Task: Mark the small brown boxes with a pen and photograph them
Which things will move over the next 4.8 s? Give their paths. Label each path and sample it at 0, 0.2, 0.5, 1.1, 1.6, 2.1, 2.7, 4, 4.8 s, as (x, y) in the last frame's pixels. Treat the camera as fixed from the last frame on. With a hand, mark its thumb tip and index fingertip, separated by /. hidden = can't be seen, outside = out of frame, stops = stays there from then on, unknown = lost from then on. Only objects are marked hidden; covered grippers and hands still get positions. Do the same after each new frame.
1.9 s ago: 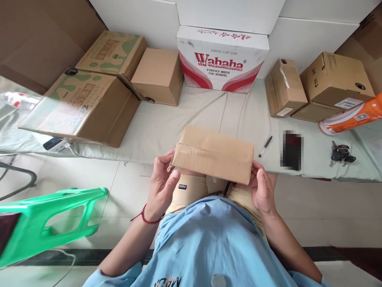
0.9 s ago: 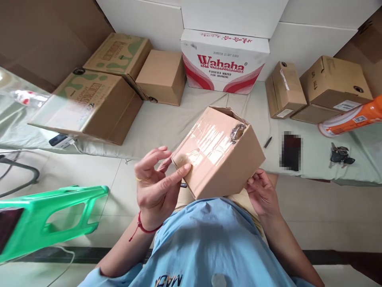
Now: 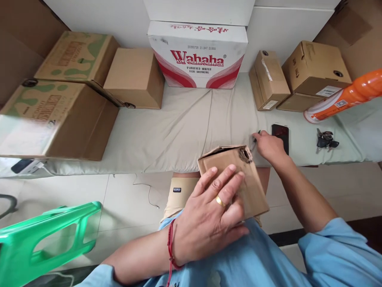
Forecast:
plain taped brown cardboard box: (234, 179) (233, 172) (233, 170) (234, 168) (233, 169) (233, 168) (233, 168) (176, 166) hidden
clear pen with black grip: (256, 139) (254, 139) (294, 120) (288, 133) (274, 121) (273, 120) (284, 127) (241, 143) (241, 143)
left hand: (252, 229)/(239, 205) (248, 211)/(245, 173) (247, 208)/(247, 173) (249, 207)/(250, 171) (251, 205)/(248, 170) (250, 206)/(248, 170) (250, 205)/(247, 170) (115, 176)/(138, 165) unknown
right hand: (261, 141)/(254, 139) (258, 140)/(254, 138) (268, 128)/(274, 132) (248, 135)/(248, 137) (236, 126)/(241, 138) (236, 131)/(244, 141) (249, 133)/(254, 144) (251, 145)/(250, 132) (270, 149)/(287, 150)

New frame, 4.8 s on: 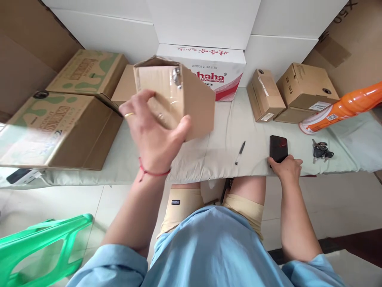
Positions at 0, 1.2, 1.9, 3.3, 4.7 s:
plain taped brown cardboard box: hidden hidden (207, 115) (127, 150) (129, 132)
black smartphone: (279, 149) (262, 131) (246, 129) (277, 155) (277, 155)
right hand: (269, 159)/(285, 160) (227, 154)/(259, 128) (221, 152)/(257, 127) (283, 164)/(293, 160) (323, 83)/(323, 94)

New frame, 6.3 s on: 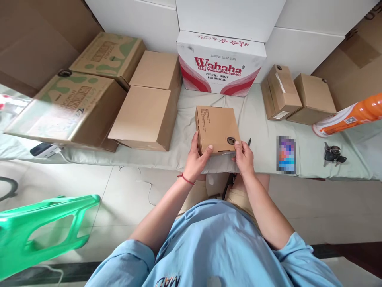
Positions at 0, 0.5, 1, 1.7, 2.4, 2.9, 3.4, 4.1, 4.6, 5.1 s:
flat brown box with printed text and barcode label: (217, 130) (210, 133) (217, 154) (211, 167) (227, 158) (211, 167) (215, 167) (211, 162) (224, 170) (228, 170)
left hand: (211, 146)/(198, 131) (201, 148)/(189, 136) (198, 175)/(196, 156) (195, 179)/(192, 154) (198, 165)/(199, 162) (175, 155)/(192, 154) (199, 177)/(183, 145) (186, 160)/(195, 159) (201, 182)/(194, 153) (191, 174)/(194, 158)
right hand: (236, 141)/(232, 144) (247, 149)/(255, 145) (240, 164)/(239, 148) (232, 183)/(236, 153) (253, 179)/(258, 156) (250, 183)/(243, 176) (246, 185)/(242, 162) (236, 201)/(237, 175) (239, 189)/(240, 170) (251, 191)/(260, 168)

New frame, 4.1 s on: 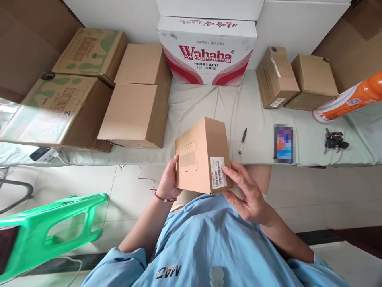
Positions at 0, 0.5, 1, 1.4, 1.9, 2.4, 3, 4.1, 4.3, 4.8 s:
clear pen with black grip: (242, 141) (242, 141) (242, 141) (242, 141) (244, 133) (242, 141) (243, 130) (237, 134) (238, 134) (241, 136)
flat brown box with printed text and barcode label: (203, 156) (217, 164) (219, 163) (213, 168) (212, 149) (208, 153) (210, 148) stops
left hand: (179, 155)/(189, 154) (192, 176)/(185, 148) (181, 169)/(185, 153) (184, 160)/(190, 164) (184, 157)/(183, 148) (207, 181)/(207, 169) (226, 171)/(230, 151) stops
right hand: (226, 194)/(224, 168) (232, 182)/(234, 163) (242, 184)/(250, 159) (238, 184)/(236, 171) (246, 144)/(236, 137) (247, 142)/(245, 139) (227, 132)/(230, 132) (226, 133)/(225, 135) (227, 134)/(226, 137) (233, 136)/(232, 140)

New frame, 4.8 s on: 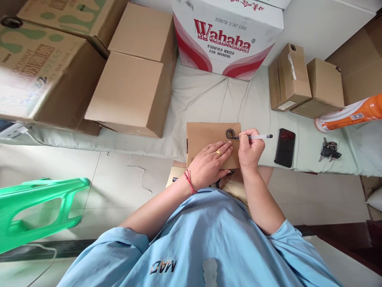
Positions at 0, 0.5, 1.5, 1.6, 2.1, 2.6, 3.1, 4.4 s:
clear pen with black grip: (253, 137) (254, 137) (251, 132) (252, 133) (253, 134) (255, 136) (255, 138) (267, 143)
flat brown box with printed text and barcode label: (213, 145) (213, 145) (213, 145) (213, 145) (213, 145) (213, 144) (213, 145) (215, 136)
left hand: (229, 170)/(233, 148) (229, 169)/(233, 148) (229, 169)/(234, 147) (229, 169)/(233, 147) (228, 170)/(232, 147) (228, 170)/(232, 147) (224, 169)/(232, 149) (231, 158)/(233, 144)
right hand: (243, 135)/(240, 139) (244, 135)/(241, 138) (239, 128)/(238, 130) (240, 129)/(239, 130) (243, 130)/(242, 131) (245, 133)/(243, 135) (244, 135)/(242, 138) (263, 140)/(260, 135)

